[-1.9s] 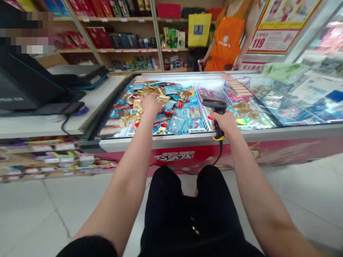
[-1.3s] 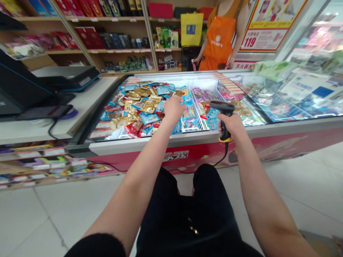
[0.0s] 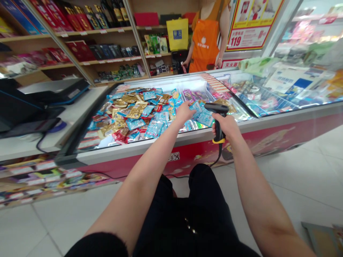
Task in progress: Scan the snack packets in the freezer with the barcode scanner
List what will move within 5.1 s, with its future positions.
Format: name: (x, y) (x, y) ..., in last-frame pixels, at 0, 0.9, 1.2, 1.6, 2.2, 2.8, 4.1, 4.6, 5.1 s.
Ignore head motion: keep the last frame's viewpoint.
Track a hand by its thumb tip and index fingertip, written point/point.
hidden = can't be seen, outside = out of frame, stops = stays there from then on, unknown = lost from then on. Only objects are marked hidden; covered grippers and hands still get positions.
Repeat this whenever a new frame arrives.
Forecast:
black barcode scanner: (218, 117) (204, 117) (200, 116) (194, 116) (187, 116) (215, 122) (217, 127) (214, 127) (205, 125)
blue snack packet: (197, 109) (186, 109) (182, 109) (160, 104) (138, 109) stops
blue snack packet: (206, 118) hidden hidden hidden hidden (198, 113) (197, 110) (192, 108) (175, 109)
left hand: (194, 111)/(191, 107) (185, 112)/(183, 108) (182, 113)/(180, 108) (160, 105)/(158, 98) (138, 109)/(133, 104) (191, 113)/(190, 110) (194, 111)/(191, 109) (191, 112)/(186, 109) (176, 111)/(174, 101)
right hand: (212, 116)/(213, 120) (198, 115)/(200, 121) (194, 115)/(196, 121) (188, 114)/(190, 120) (182, 115)/(183, 120) (209, 120)/(211, 126) (210, 127)/(213, 133) (207, 128)/(210, 133) (199, 125)/(202, 129)

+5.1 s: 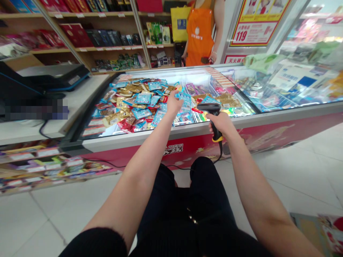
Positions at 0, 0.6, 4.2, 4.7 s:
black barcode scanner: (212, 116) (194, 113) (193, 115) (186, 112)
blue snack packet: (184, 99) (157, 101) (143, 99) hidden
red snack packet: (197, 111) hidden (167, 93) hidden
left hand: (182, 102)/(180, 92) (163, 105)/(163, 98) (172, 100)/(172, 96) (140, 94)/(131, 82)
right hand: (206, 116)/(208, 120) (188, 114)/(191, 116) (187, 118)/(191, 120) (180, 115)/(183, 116)

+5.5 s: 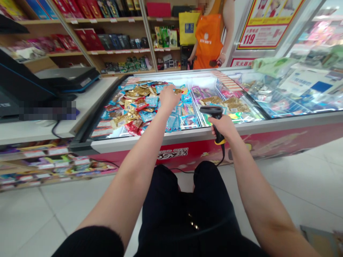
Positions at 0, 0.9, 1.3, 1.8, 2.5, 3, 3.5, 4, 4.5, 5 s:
black barcode scanner: (215, 119) (242, 122) (237, 121) (224, 118) (203, 117) (201, 116) (194, 114) (198, 115) (231, 117) (239, 118)
blue snack packet: hidden (220, 106) (214, 103) (197, 102) (182, 101) (179, 103) (170, 106) stops
left hand: (180, 94)/(176, 87) (220, 113)/(212, 101) (210, 106)/(209, 96) (194, 103)/(193, 98) (179, 103)/(178, 97) (176, 103)/(175, 96) (148, 95)/(142, 85) (158, 96)/(152, 89) (209, 105)/(206, 104) (216, 110)/(212, 104)
right hand: (208, 120)/(211, 122) (235, 122)/(238, 126) (229, 121)/(232, 124) (216, 119)/(219, 122) (197, 119)/(200, 122) (194, 119)/(197, 121) (187, 116)/(190, 117) (192, 118)/(195, 120) (223, 119)/(226, 123) (231, 119)/(234, 123)

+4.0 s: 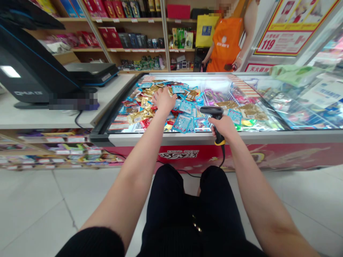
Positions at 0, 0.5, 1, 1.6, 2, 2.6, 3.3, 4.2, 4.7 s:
black barcode scanner: (215, 119) (250, 124) (258, 125) (231, 120) (227, 120) (229, 122) (230, 121) (209, 111) (225, 117)
blue snack packet: (235, 116) (234, 115) (236, 110) (210, 105) (204, 105) (205, 107) (205, 106) (168, 100) (164, 97)
left hand: (175, 96)/(170, 88) (226, 109)/(221, 107) (231, 114)/(227, 108) (204, 106)/(202, 104) (201, 108)/(198, 106) (201, 108)/(199, 106) (202, 109)/(200, 104) (164, 96)/(160, 87) (192, 92)/(190, 86)
right hand: (208, 121)/(211, 123) (240, 125)/(244, 129) (248, 125)/(252, 130) (223, 121)/(226, 124) (219, 122)/(222, 124) (222, 124)/(225, 129) (222, 123)/(226, 128) (202, 113)/(205, 115) (218, 119)/(221, 123)

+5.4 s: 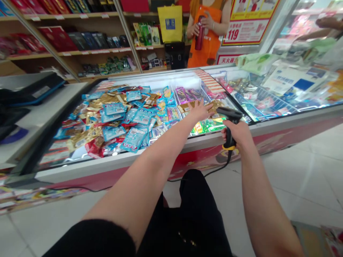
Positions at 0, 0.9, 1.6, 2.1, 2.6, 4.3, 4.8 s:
black barcode scanner: (230, 121) (199, 129) (172, 135) (160, 136) (158, 135) (220, 130) (212, 128)
gold snack packet: (206, 109) (180, 118) (150, 114) (142, 116) (139, 116) (163, 135) (163, 135)
gold snack packet: hidden hidden (194, 123) (194, 123) (194, 123) (206, 113) (188, 109)
left hand: (215, 112)/(212, 103) (176, 126)/(175, 117) (145, 119)/(149, 111) (138, 120)/(142, 111) (136, 120)/(140, 111) (197, 117)/(197, 115) (181, 111)/(181, 108)
right hand: (222, 123)/(224, 125) (192, 130)/(195, 133) (165, 139)/(170, 139) (154, 142)/(159, 142) (153, 141)/(157, 142) (212, 131)/(215, 134) (204, 131)/(207, 132)

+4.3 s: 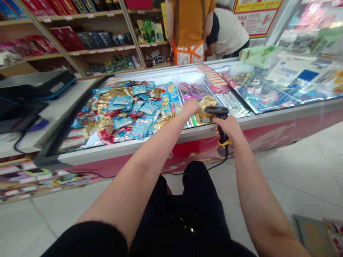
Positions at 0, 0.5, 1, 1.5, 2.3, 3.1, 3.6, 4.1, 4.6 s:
black barcode scanner: (220, 119) (212, 117) (183, 120) (169, 123) (176, 122) (226, 120) (225, 118) (215, 118) (209, 119)
gold snack packet: (207, 104) (189, 100) (163, 106) (148, 113) (155, 110) (163, 114) stops
gold snack packet: (205, 120) (205, 120) (205, 120) (205, 120) (205, 120) (210, 118) (205, 104) (193, 101) (184, 102)
left hand: (198, 109)/(199, 107) (183, 102)/(183, 100) (160, 106)/(161, 103) (148, 108)/(149, 106) (154, 107)/(154, 105) (210, 120)/(203, 111) (199, 103)/(198, 100) (189, 100)/(189, 97) (182, 102)/(183, 99)
right hand: (213, 121)/(215, 123) (204, 120)/(207, 121) (178, 126)/(182, 126) (166, 129)/(168, 130) (172, 128)/(175, 130) (219, 122)/(222, 126) (218, 122)/(221, 124) (209, 123)/(212, 124) (203, 124)/(207, 126)

